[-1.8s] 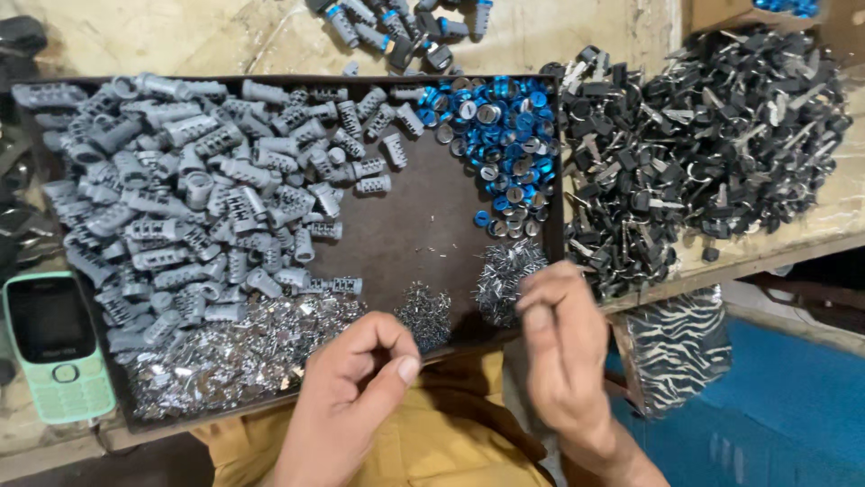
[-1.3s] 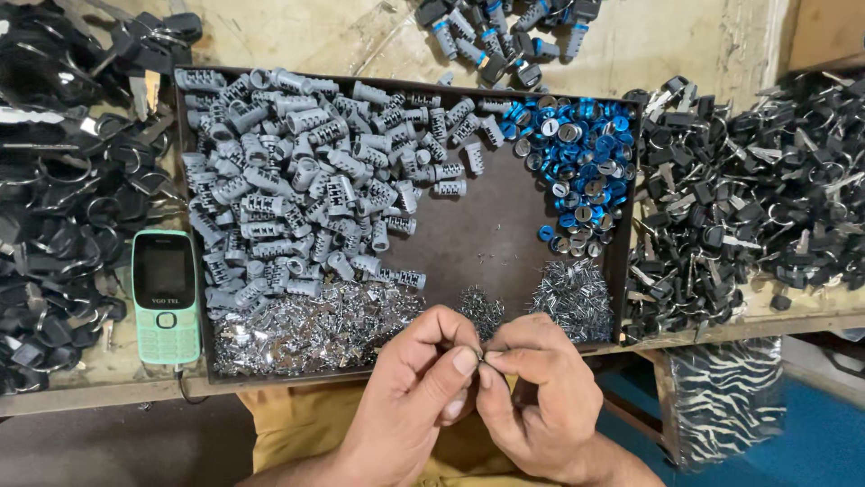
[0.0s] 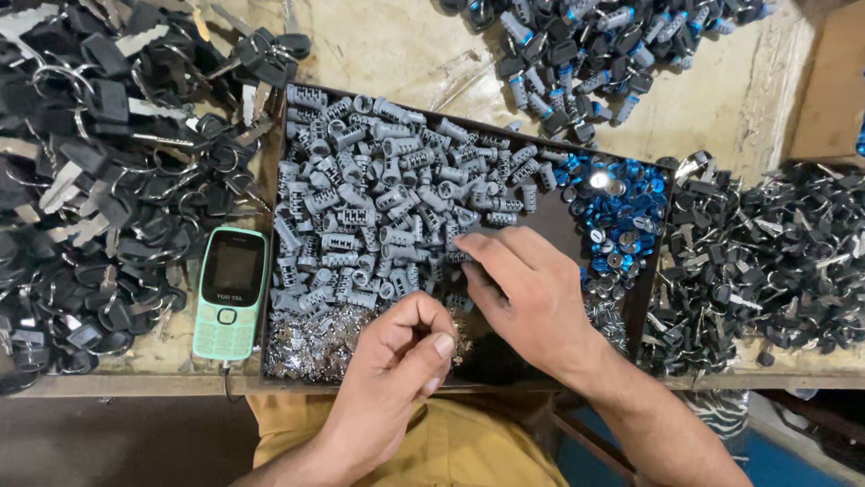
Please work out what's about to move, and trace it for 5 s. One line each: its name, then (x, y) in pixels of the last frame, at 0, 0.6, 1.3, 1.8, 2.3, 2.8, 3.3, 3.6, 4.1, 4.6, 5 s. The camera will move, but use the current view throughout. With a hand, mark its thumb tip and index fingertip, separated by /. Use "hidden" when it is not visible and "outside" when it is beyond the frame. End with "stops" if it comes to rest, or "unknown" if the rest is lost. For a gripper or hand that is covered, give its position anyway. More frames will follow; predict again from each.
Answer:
grey lock cylinder: (458, 250) (516, 357) (501, 371) (494, 387) (489, 372) (501, 380) (530, 273) (521, 258) (521, 258) (521, 258) (522, 282)
tiny metal lock part: (456, 344) (484, 369) (485, 374) (480, 384) (483, 383) (487, 382) (474, 348) (467, 328) (485, 349) (489, 366) (466, 348)
left hand: (449, 339)/(445, 345) (478, 367)/(470, 373) (478, 372)/(463, 377) (479, 390)/(456, 386) (473, 380)/(473, 368) (473, 380)/(475, 383) (444, 325)/(446, 342) (454, 327)/(453, 340) (467, 347)/(468, 358) (480, 371)/(477, 375) (460, 352)/(457, 360)
right hand: (473, 270)/(466, 244) (506, 371)/(516, 343) (500, 370)/(494, 344) (505, 387)/(495, 360) (490, 380)/(489, 352) (493, 396)/(496, 372) (529, 284)/(532, 255) (497, 328)/(512, 289) (492, 356)/(500, 337) (492, 376)/(501, 354) (537, 282)/(541, 249)

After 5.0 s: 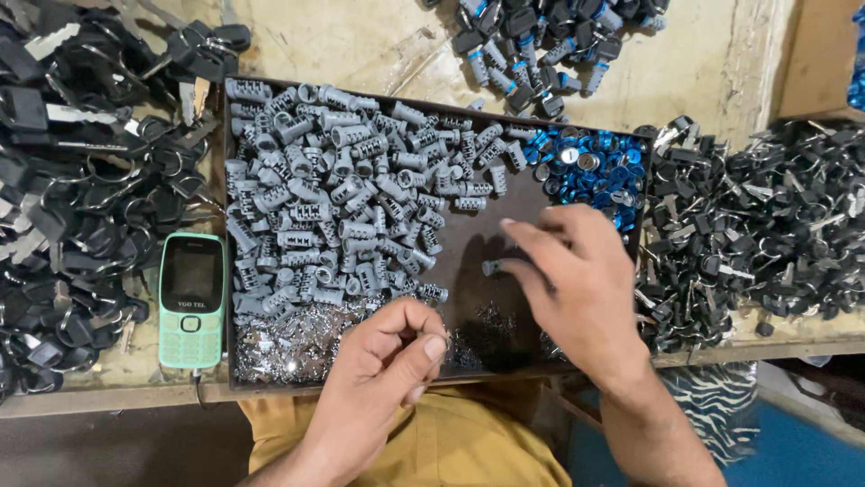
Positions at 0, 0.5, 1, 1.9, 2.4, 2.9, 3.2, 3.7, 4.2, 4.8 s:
grey lock cylinder: (497, 266) (474, 305) (480, 314) (482, 329) (481, 356) (474, 373) (474, 366) (466, 381) (482, 363) (469, 362)
blue lock cap: hidden hidden hidden hidden hidden hidden hidden hidden (498, 344) (482, 352)
tiny metal lock part: (446, 338) (446, 336) (454, 344) (465, 351) (467, 358) (464, 369) hidden hidden hidden hidden
left hand: (440, 343)/(438, 351) (437, 338)/(434, 350) (447, 346)/(441, 354) (460, 353)/(452, 357) (462, 362)/(447, 367) (461, 381)/(437, 373) (463, 364)/(445, 365) (457, 371)/(449, 368) (470, 377)/(468, 368) (465, 377)/(468, 334)
right hand: (516, 265)/(517, 231) (493, 315)/(478, 297) (514, 315)/(479, 292) (500, 328)/(488, 312) (495, 360)/(482, 337) (490, 368)/(475, 349) (490, 365)/(482, 344) (480, 369)/(494, 335) (516, 361)/(512, 336) (464, 396)/(484, 357)

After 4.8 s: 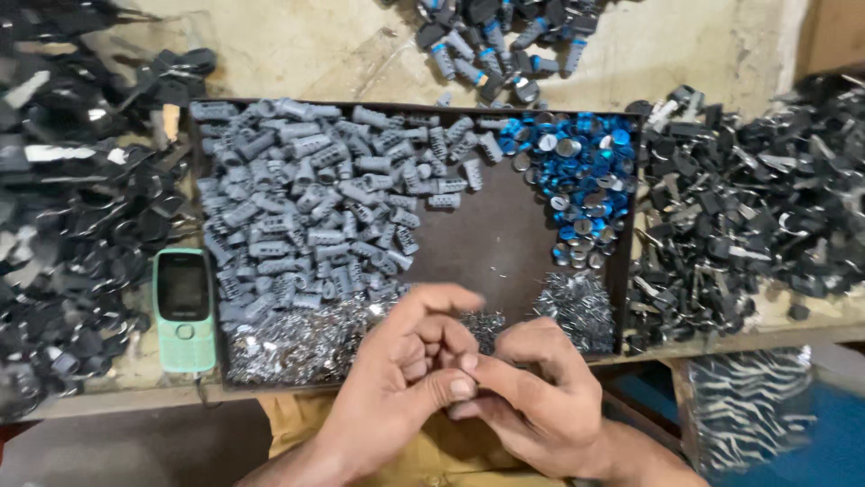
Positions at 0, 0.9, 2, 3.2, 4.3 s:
grey lock cylinder: (458, 359) (449, 356) (436, 333) (467, 220) (467, 220)
blue lock cap: (475, 348) (456, 360) (453, 337) (479, 212) (479, 212)
black-headed keys on a ring: hidden hidden (534, 336) (503, 194) (503, 194)
left hand: (458, 374)/(459, 331) (445, 365)/(457, 345) (445, 347)/(450, 326) (361, 342)/(354, 328) (413, 400)/(413, 386)
right hand: (455, 393)/(468, 354) (643, 249)/(677, 217) (561, 347)/(569, 328) (468, 307)/(464, 285) (420, 409)/(415, 401)

